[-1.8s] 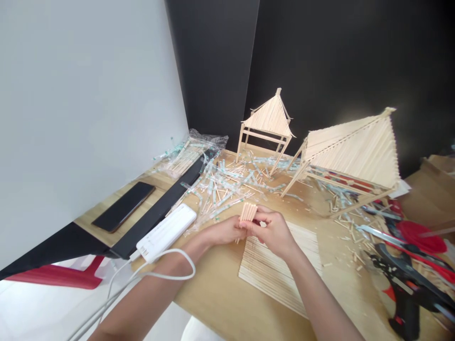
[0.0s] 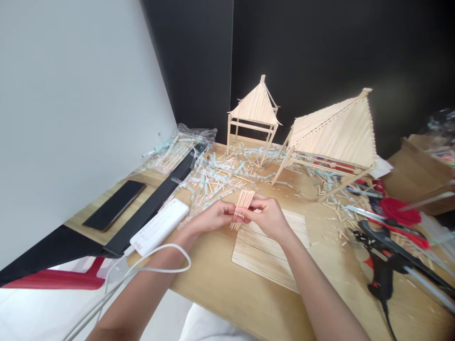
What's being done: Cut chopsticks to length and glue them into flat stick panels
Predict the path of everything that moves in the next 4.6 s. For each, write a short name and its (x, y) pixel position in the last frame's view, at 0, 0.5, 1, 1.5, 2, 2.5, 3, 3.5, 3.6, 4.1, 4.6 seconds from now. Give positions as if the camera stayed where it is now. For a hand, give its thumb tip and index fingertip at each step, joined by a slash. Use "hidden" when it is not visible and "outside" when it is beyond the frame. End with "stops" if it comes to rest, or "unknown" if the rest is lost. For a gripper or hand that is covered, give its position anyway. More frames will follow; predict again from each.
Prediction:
bundle of wooden chopsticks: (242, 208) (239, 207) (238, 206) (238, 201) (236, 202) (236, 203) (245, 220) (250, 209) (246, 212) (229, 197) (233, 200)
flat square stick panel: (269, 246) (269, 246) (269, 246) (271, 238) (275, 231) (275, 231) (272, 229) (272, 229) (272, 229) (272, 229) (276, 227)
left hand: (247, 222)/(249, 222) (244, 222)/(243, 223) (245, 220)/(246, 219) (245, 215)/(247, 212) (245, 215)/(248, 211) (243, 208)/(245, 202) (255, 222)/(258, 220) (238, 210)/(242, 196) (245, 224)/(249, 215) (237, 195)/(238, 193) (242, 200)/(241, 197)
right hand: (238, 209)/(237, 212) (235, 209)/(235, 211) (237, 210)/(236, 206) (260, 272)/(256, 241) (262, 259)/(259, 233) (274, 243)/(261, 228) (250, 244)/(236, 237) (250, 207)/(246, 207) (244, 207)/(242, 211) (255, 249)/(250, 224) (269, 259)/(265, 237)

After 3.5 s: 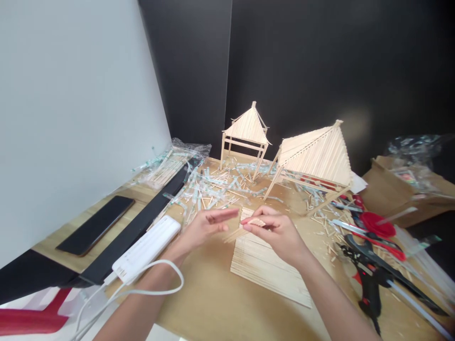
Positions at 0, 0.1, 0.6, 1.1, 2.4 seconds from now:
bundle of wooden chopsticks: (245, 227) (242, 230) (224, 214) (228, 217) (260, 263)
flat square stick panel: (270, 259) (270, 259) (270, 259) (270, 246) (272, 239)
left hand: (234, 228)/(237, 213) (241, 243)/(244, 233) (232, 212)/(233, 210) (237, 218)/(236, 214) (264, 270)/(258, 278)
right hand: (246, 225)/(241, 225) (240, 226)/(238, 229) (250, 269)/(245, 242) (264, 279)/(259, 256) (256, 256)/(252, 257)

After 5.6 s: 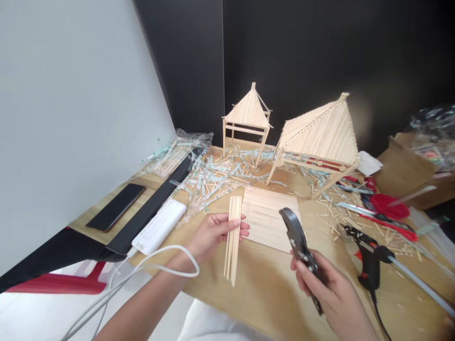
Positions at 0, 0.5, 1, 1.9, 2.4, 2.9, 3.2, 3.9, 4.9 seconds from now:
bundle of wooden chopsticks: (232, 239) (243, 228) (248, 222) (255, 240) (267, 249) (270, 253) (270, 253) (271, 255) (275, 251)
dark gray cutting pliers: (302, 250) (296, 239) (277, 239) (299, 236) (316, 241) (316, 246) (315, 246) (308, 245) (320, 243)
left hand: (242, 223)/(247, 220) (251, 218)/(252, 213) (255, 212)/(255, 207) (264, 240)/(264, 235) (270, 256)/(275, 250) (273, 260)/(283, 251) (272, 261)/(281, 261) (273, 262)/(279, 266) (278, 262)/(282, 269)
right hand: (296, 263)/(293, 261) (275, 247)/(278, 247) (255, 250)/(263, 248) (283, 247)/(286, 239) (272, 254)/(283, 246) (274, 253)/(281, 250) (272, 253)/(280, 248) (269, 256)/(277, 247) (276, 252)/(285, 243)

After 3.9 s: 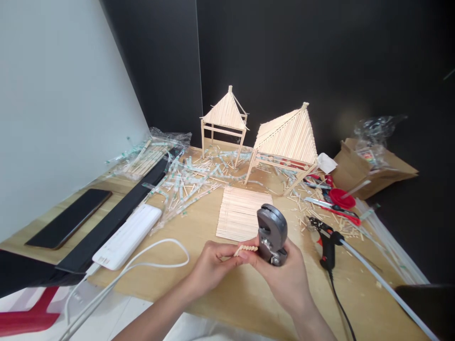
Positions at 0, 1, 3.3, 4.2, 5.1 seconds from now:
bundle of wooden chopsticks: (245, 251) (249, 247) (224, 228) (231, 239) (244, 253)
dark gray cutting pliers: (272, 238) (281, 235) (268, 279) (281, 215) (288, 213)
left hand: (247, 257)/(253, 260) (252, 257)/(256, 263) (235, 225)/(236, 220) (241, 240)/(244, 240) (244, 258)/(251, 265)
right hand: (242, 252)/(250, 242) (249, 247)/(258, 238) (264, 275)/(268, 255) (272, 207)/(281, 200) (234, 257)/(230, 252)

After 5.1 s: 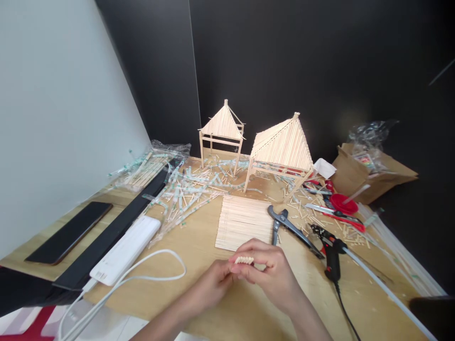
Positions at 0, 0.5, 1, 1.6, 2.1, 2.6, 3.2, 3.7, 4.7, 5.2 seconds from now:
bundle of wooden chopsticks: (242, 264) (248, 265) (249, 266) (242, 254) (234, 246) (231, 243) (233, 246) (233, 250) (237, 252) (236, 253)
dark gray cutting pliers: (284, 222) (284, 222) (284, 222) (284, 222) (284, 222) (284, 223) (293, 244) (282, 252) (278, 217) (275, 215)
left hand: (244, 270)/(251, 278) (251, 274)/(254, 283) (251, 271)/(251, 287) (252, 246)/(255, 259) (243, 237)/(246, 247) (243, 235)/(246, 247) (243, 238)/(247, 249) (243, 240)/(247, 249) (247, 244)/(248, 252) (247, 242)/(248, 250)
right hand: (232, 269)/(228, 264) (238, 268)/(235, 267) (239, 267)/(236, 268) (247, 230)/(244, 232) (267, 243)/(295, 227) (288, 239)/(296, 227) (293, 263)/(294, 250) (281, 266)/(281, 258) (277, 223)/(287, 215) (271, 224)/(282, 213)

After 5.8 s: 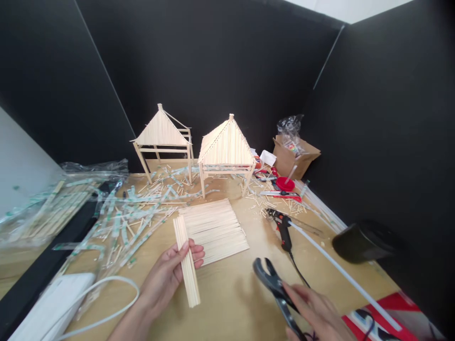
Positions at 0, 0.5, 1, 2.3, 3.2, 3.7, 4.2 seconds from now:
bundle of wooden chopsticks: (187, 260) (168, 253) (176, 243) (177, 204) (178, 209) stops
dark gray cutting pliers: (277, 289) (293, 269) (312, 244) stops
left hand: (194, 248)/(194, 243) (180, 241)/(179, 239) (186, 229)/(186, 230) (184, 206)/(181, 203) (186, 212)/(184, 209) stops

